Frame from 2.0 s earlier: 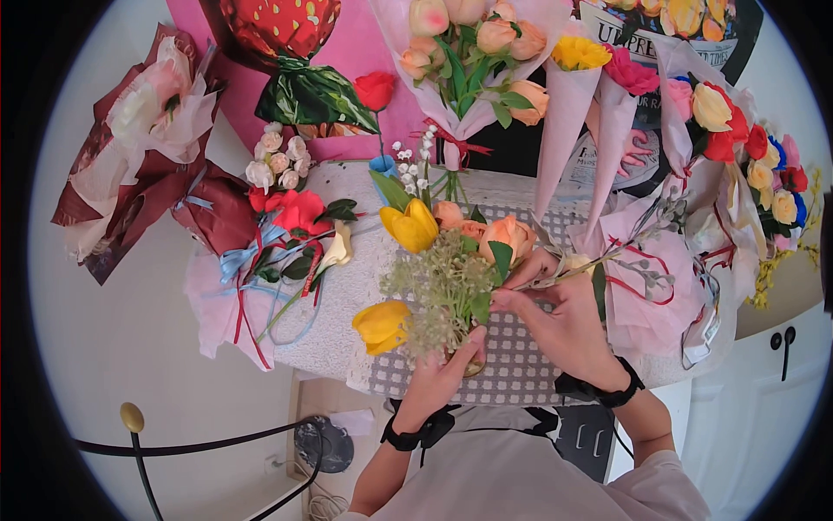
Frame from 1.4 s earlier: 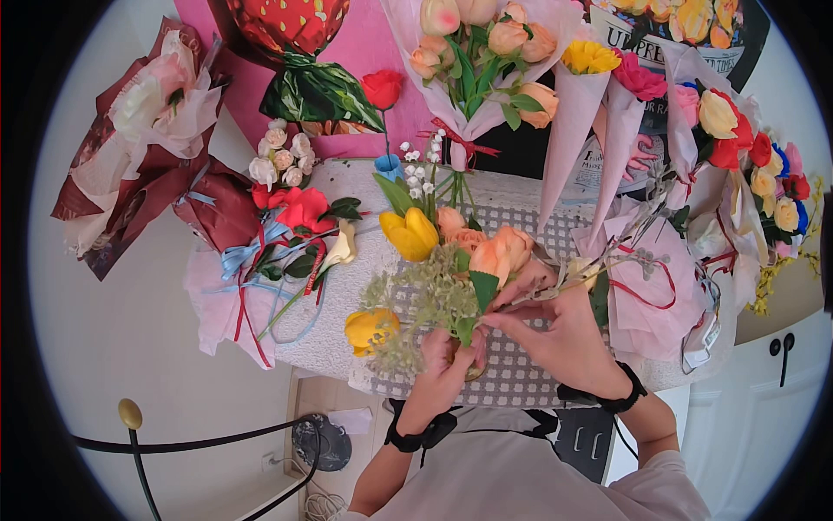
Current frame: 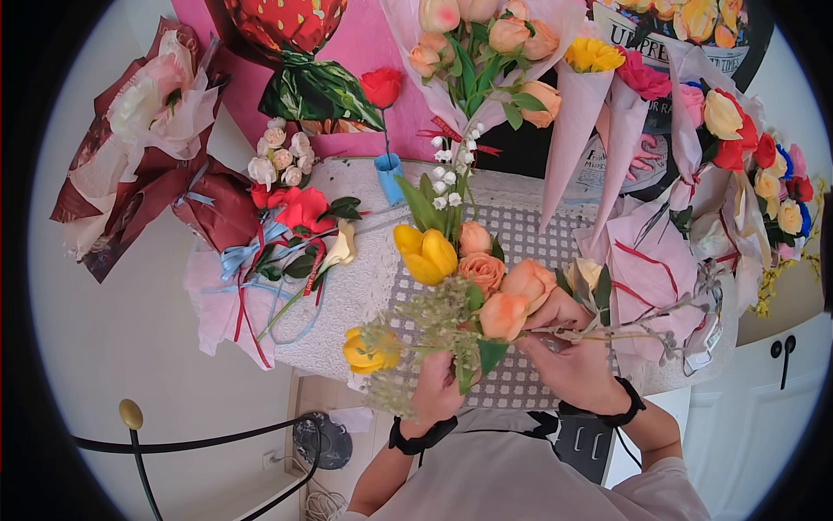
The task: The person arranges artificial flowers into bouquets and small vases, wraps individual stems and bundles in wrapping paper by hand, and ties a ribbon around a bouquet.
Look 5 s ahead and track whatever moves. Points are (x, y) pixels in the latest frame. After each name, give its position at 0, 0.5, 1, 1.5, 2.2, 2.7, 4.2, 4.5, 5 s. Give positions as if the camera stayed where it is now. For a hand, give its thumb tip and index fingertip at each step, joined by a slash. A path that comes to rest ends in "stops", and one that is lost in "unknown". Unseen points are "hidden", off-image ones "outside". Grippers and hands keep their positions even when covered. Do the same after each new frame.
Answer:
glass vase with tulip and peach rose bouquet: (453, 302) (451, 302) (444, 304) (435, 309) (449, 306) (456, 306) (454, 301) (455, 296) (459, 292)
grey-green berry sprig: (631, 326) (638, 350) (632, 302) (621, 265) (624, 292) (621, 297) (608, 264) (608, 339) (617, 306)
left hand: (470, 357)/(475, 361) (469, 355)/(473, 362) (466, 358)/(470, 369) (461, 362)/(461, 378) (471, 365)/(482, 356) (476, 360)/(482, 363) (481, 361)/(482, 349) (482, 358)/(482, 341) (478, 356)/(481, 336)
right hand: (509, 342)/(515, 333) (502, 347)/(499, 335) (495, 335)/(502, 318) (505, 334)/(506, 322) (508, 352)/(505, 333) (499, 343)/(514, 340) (516, 343)/(529, 332) (511, 354)/(506, 342) (526, 341)/(516, 330)

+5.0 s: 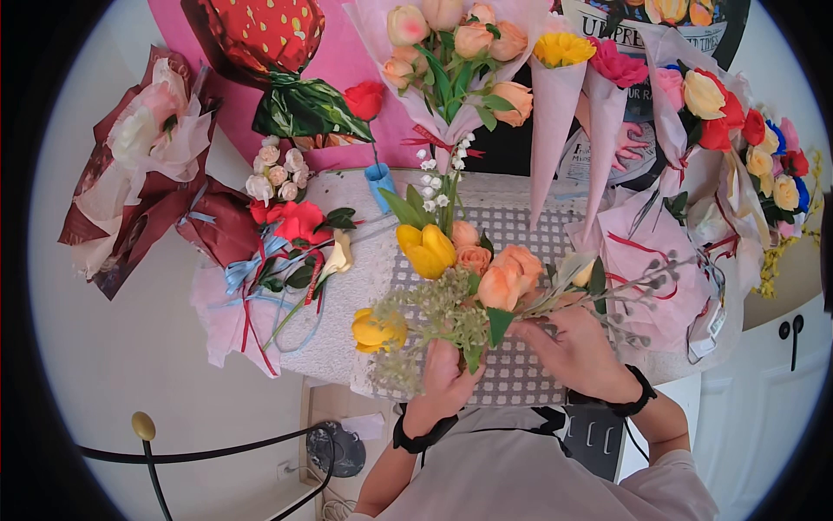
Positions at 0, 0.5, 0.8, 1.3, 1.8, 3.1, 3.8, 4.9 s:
glass vase with tulip and peach rose bouquet: (453, 293) (447, 290) (461, 287) (469, 285) (483, 302) (453, 299) (469, 294) (487, 306)
grey-green berry sprig: (605, 297) (583, 269) (574, 264) (572, 296) (589, 302) (553, 303) (569, 295) (596, 300)
left hand: (475, 354)/(477, 335) (481, 352)/(481, 340) (481, 350)/(481, 336) (484, 354)/(477, 333) (486, 361)/(490, 339) (463, 359)/(455, 319) (481, 349)/(488, 343) (492, 358)/(482, 334)
right hand: (516, 336)/(506, 325) (520, 328)/(502, 309) (517, 336)/(508, 318) (501, 351)/(497, 338) (521, 354)/(518, 329) (510, 360)/(517, 316) (504, 349)/(535, 302) (527, 351)/(546, 324)

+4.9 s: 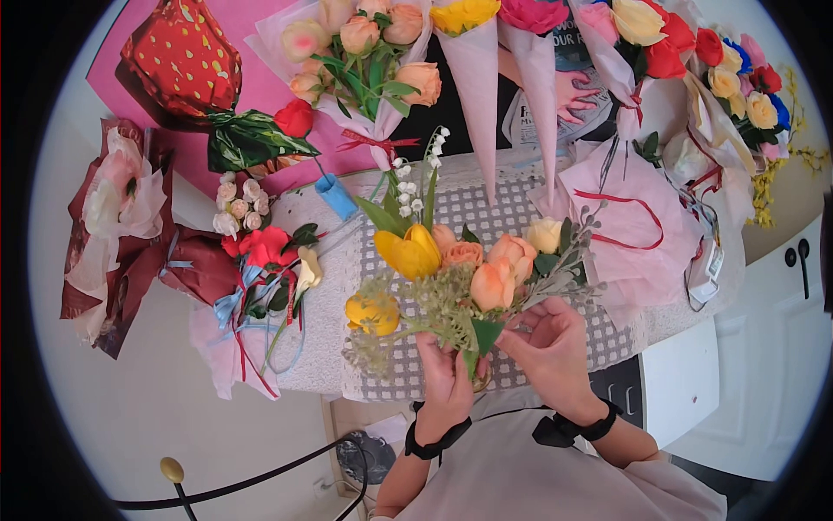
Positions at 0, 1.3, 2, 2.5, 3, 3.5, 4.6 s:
glass vase with tulip and peach rose bouquet: (449, 293) (462, 306) (463, 308) (455, 304) (471, 310) (468, 317) (463, 331)
grey-green berry sprig: (560, 267) (592, 276) (590, 275) (574, 258) (601, 278) (601, 287) (561, 242)
left hand: (464, 345)/(450, 323) (473, 355)/(470, 342) (478, 356)/(476, 355) (468, 363)/(477, 345) (451, 352)/(446, 328) (451, 358)/(444, 327) (439, 363)/(429, 360)
right hand: (493, 334)/(510, 302) (502, 337)/(507, 323) (505, 340)/(512, 319) (497, 339)/(502, 318) (510, 360)/(520, 337) (506, 369)/(503, 346) (498, 379)/(491, 357)

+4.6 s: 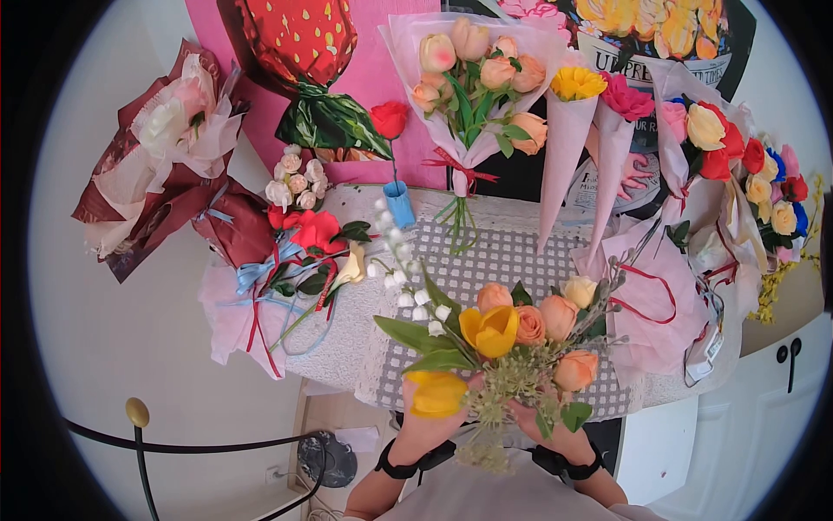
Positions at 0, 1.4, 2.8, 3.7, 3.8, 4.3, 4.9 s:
glass vase with tulip and peach rose bouquet: (495, 358) (495, 364) (440, 343) (423, 300) (422, 296) (422, 293) (481, 311)
grey-green berry sprig: (599, 300) (596, 306) (558, 293) (504, 222) (512, 222) (506, 216) (589, 246)
cream rose with dark green leaves: (581, 296) (581, 296) (581, 296) (581, 296) (581, 296) (581, 296) (624, 312)
left hand: (471, 382)/(462, 377) (471, 384)/(464, 371) (432, 390)/(426, 376) (484, 350)/(483, 335) (485, 350)/(483, 335) (480, 348)/(475, 333) (481, 368)/(478, 343)
right hand: (511, 409)/(510, 388) (505, 417)/(500, 396) (483, 373)/(496, 355) (742, 455)/(711, 473) (737, 462)/(708, 479) (681, 467)/(669, 453) (572, 374)/(581, 372)

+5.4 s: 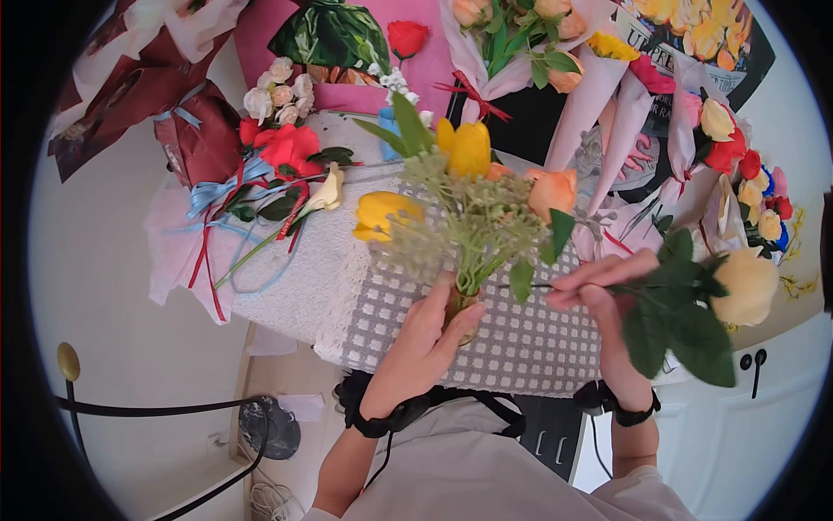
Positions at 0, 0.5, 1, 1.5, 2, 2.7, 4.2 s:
glass vase with tulip and peach rose bouquet: (471, 221) (484, 224) (487, 230) (501, 234) (481, 220) (496, 240) (493, 251)
grey-green berry sprig: (588, 189) (599, 167) (614, 163) (600, 163) (586, 164) (592, 160) (603, 197)
cream rose with dark green leaves: (709, 293) (670, 216) (659, 241) (639, 258) (600, 256) (600, 267) (581, 287)
left hand: (477, 309)/(466, 286) (480, 313)/(470, 287) (476, 316)/(461, 290) (479, 316)/(468, 287) (474, 311)/(465, 277) (479, 322)/(464, 304) (479, 325)/(465, 314)
right hand: (588, 281)/(602, 271) (552, 285)/(552, 264) (554, 297)/(546, 260) (542, 308)/(541, 266) (503, 304)/(492, 280) (506, 316)/(513, 280) (515, 351)/(515, 330)

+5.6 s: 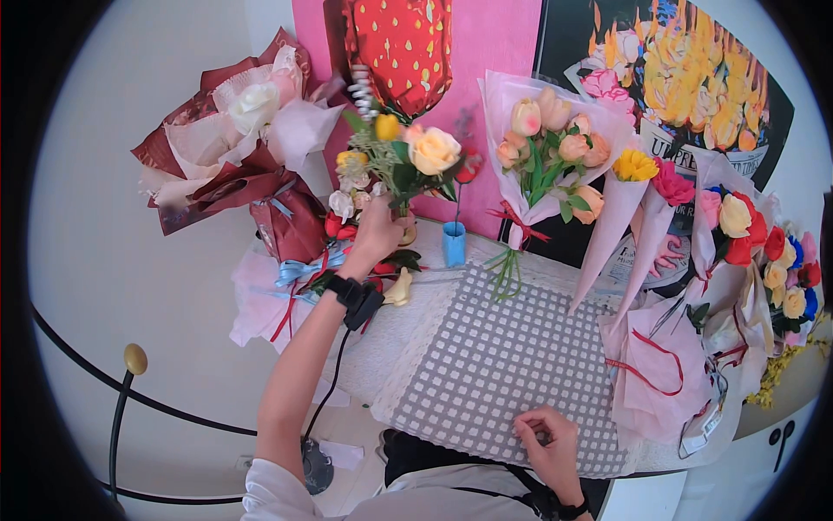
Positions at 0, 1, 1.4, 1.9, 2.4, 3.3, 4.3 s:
cream rose with dark green leaves: (431, 155) (403, 164) (406, 160) (423, 167) stops
left hand: (407, 221)/(403, 205) (405, 221)/(404, 206) (409, 216)/(407, 209) (419, 222)/(418, 206) (377, 224)/(373, 184) (366, 215)/(347, 177) (369, 212)/(348, 183)

